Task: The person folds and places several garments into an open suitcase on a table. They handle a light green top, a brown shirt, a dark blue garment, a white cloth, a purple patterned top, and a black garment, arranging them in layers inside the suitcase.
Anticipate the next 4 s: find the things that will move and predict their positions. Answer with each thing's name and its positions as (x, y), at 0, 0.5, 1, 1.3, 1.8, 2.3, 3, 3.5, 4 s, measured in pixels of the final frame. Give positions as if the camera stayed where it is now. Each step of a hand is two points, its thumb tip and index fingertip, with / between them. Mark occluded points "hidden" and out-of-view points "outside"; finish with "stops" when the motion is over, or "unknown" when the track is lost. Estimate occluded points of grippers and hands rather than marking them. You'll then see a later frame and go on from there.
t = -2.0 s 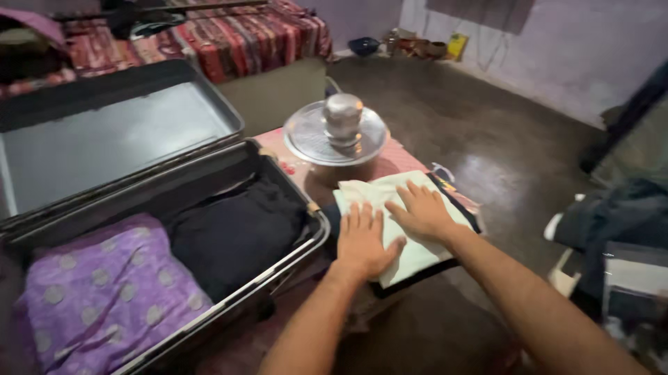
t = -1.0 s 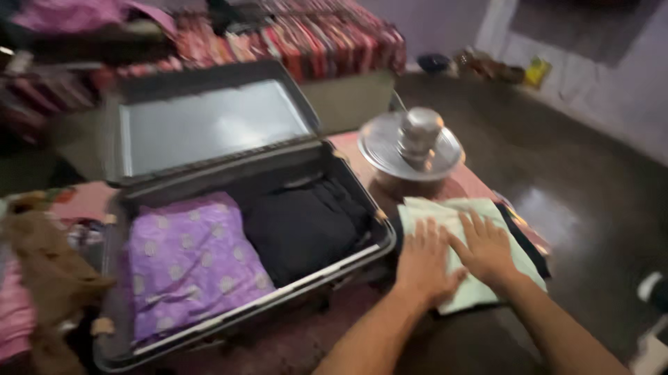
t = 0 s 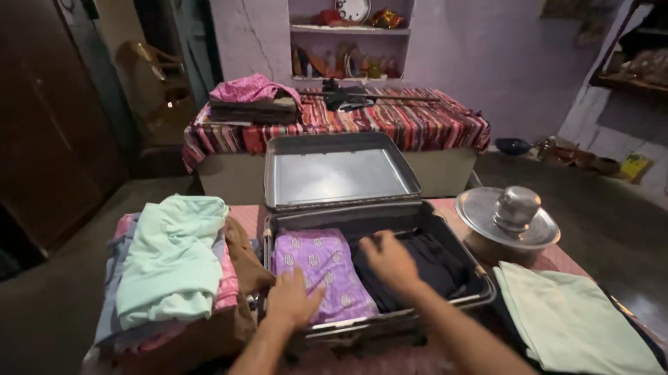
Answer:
left hand: (325, 285)/(297, 263) (320, 290)/(295, 273) (323, 291)/(299, 276) (324, 293)/(301, 279) (321, 306)/(302, 292) (302, 256)/(283, 238) (309, 245)/(294, 233) (294, 250)/(279, 222) (319, 316)/(311, 301)
right hand: (364, 241)/(378, 238) (328, 280)/(359, 276) (337, 284)/(355, 281) (337, 275)/(358, 272) (335, 272)/(355, 265) (339, 272)/(357, 269) (338, 273)/(356, 269) (338, 272)/(358, 267) (338, 277)/(364, 282)

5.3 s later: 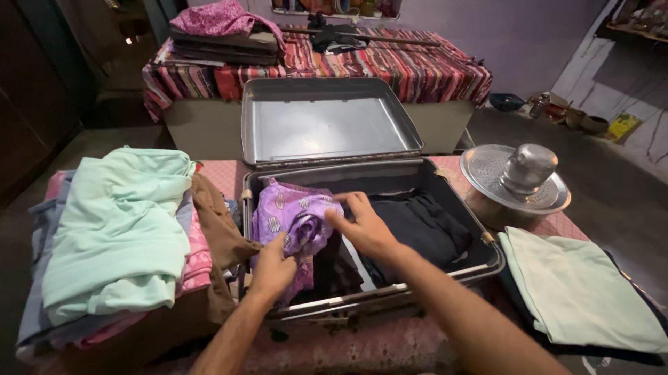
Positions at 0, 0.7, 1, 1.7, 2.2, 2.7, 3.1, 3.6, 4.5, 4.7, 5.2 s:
purple patterned top: (292, 226) (314, 206) (320, 191) (446, 189) (645, 250) (647, 266) (581, 281) (589, 275) (578, 271) stops
left hand: (289, 258)/(287, 234) (326, 227)/(284, 184) (287, 201)/(270, 173) (386, 113)/(383, 85) (565, 171)/(556, 163) (597, 197)/(587, 197) (579, 217)/(533, 197) (574, 265)/(567, 245) (349, 222)/(331, 203) (314, 238)/(293, 229) (313, 250)/(292, 237)
right hand: (329, 216)/(336, 199) (315, 196)/(316, 179) (323, 146)/(326, 127) (504, 99)/(487, 99) outside outside (610, 230)/(605, 232) (617, 231)/(648, 231) (400, 200)/(409, 188) (352, 228)/(366, 214) (326, 252)/(350, 241)

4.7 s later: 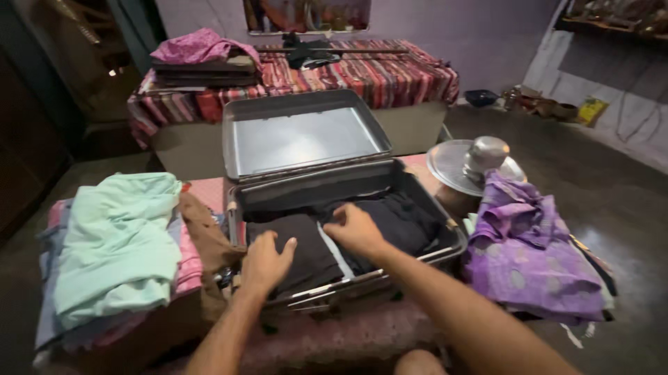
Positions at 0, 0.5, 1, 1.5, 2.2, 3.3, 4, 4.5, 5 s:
dark brown shirt with striped trim: (295, 253) (295, 253) (286, 240) (278, 234) (267, 233) (288, 238) (295, 217) (384, 184) (532, 196)
left hand: (292, 239)/(274, 234) (293, 250)/(273, 241) (292, 253)/(272, 243) (289, 252)/(264, 236) (289, 251)/(277, 234) (284, 236)/(274, 217) (283, 191)/(278, 178) (356, 146)/(314, 138) (486, 171)/(436, 148)
right hand: (326, 228)/(339, 215) (308, 253)/(330, 241) (303, 258)/(327, 242) (296, 259)/(296, 238) (296, 256)/(284, 238) (314, 226)/(309, 207) (343, 202)/(338, 194) (430, 143)/(422, 141) (578, 159)/(569, 171)

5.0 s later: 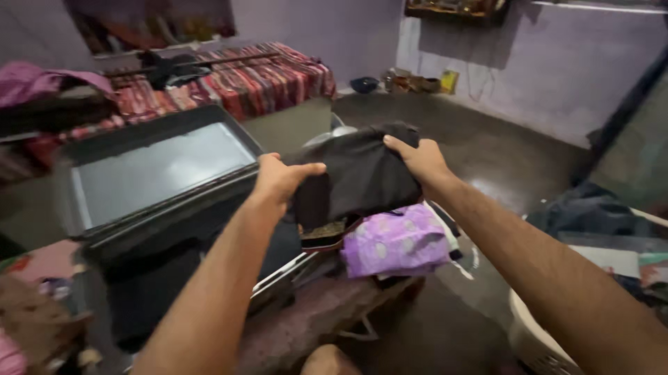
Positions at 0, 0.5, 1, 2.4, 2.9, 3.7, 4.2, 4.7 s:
dark brown shirt with striped trim: (357, 182) (401, 214) (384, 217) stops
folded black garment: (151, 297) (151, 297) (151, 297) (151, 297) (151, 297) (151, 297) (149, 291) (132, 279)
left hand: (321, 167)/(280, 154) (384, 214)/(357, 186) (397, 239)/(376, 209) (356, 249)/(351, 220) (199, 283)/(171, 273) (179, 321)/(145, 310) (178, 327)/(144, 310) (123, 292)/(96, 277)
right hand: (389, 140)/(391, 150) (416, 193)/(413, 197) (387, 214)/(404, 190) (375, 198)/(387, 187) (222, 246)/(233, 230) (190, 304)/(217, 287) (179, 294)/(193, 283) (135, 245)/(141, 252)

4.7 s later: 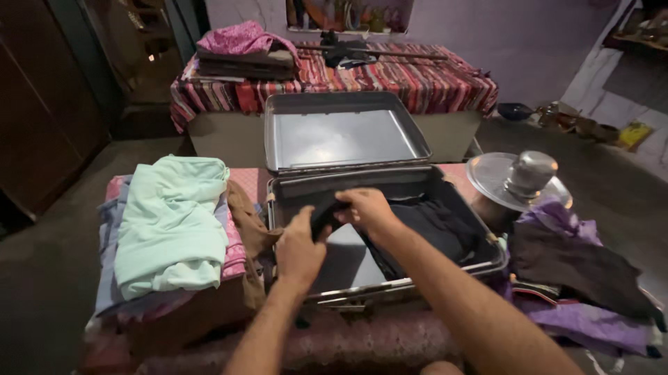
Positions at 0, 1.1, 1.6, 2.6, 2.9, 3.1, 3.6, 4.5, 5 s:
folded black garment: (327, 219) (353, 196) (457, 200) (595, 270) (596, 271) (569, 265) stops
left hand: (327, 227)/(311, 207) (333, 152)/(333, 162) (425, 173)/(425, 171) (569, 257)/(532, 220) (601, 282)/(585, 238) (583, 291)/(560, 246) (570, 290)/(552, 247) stops
right hand: (340, 193)/(338, 200) (404, 180)/(386, 180) (504, 173)/(492, 170) (619, 235)/(620, 236) (591, 244)/(615, 234) (563, 258)/(590, 238) (559, 258)/(585, 236) (554, 256)/(581, 235) (552, 256)/(580, 235)

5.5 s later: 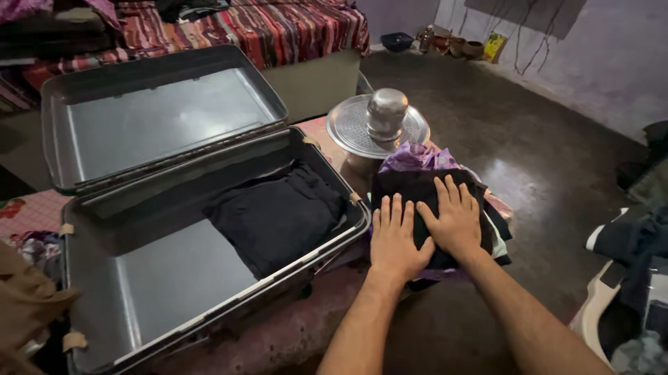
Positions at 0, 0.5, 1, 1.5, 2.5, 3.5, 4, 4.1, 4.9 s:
dark navy garment: (280, 216) (280, 216) (280, 216) (275, 209) (255, 218) (260, 213) (262, 189) (265, 185) (430, 166)
left hand: (431, 242)/(408, 202) (376, 229)/(361, 183) (274, 247)/(246, 227) (264, 247)/(248, 245) (271, 266)/(226, 219) (233, 258)/(217, 240) (165, 171)/(152, 142) (155, 149)/(140, 123) (368, 118)/(343, 101)
right hand: (420, 208)/(439, 179) (415, 180)/(434, 167) (302, 218)/(308, 206) (310, 261)/(306, 220) (282, 215)/(271, 201) (304, 223)/(299, 205) (295, 136)/(283, 113) (295, 119)/(284, 96) (510, 106)/(510, 82)

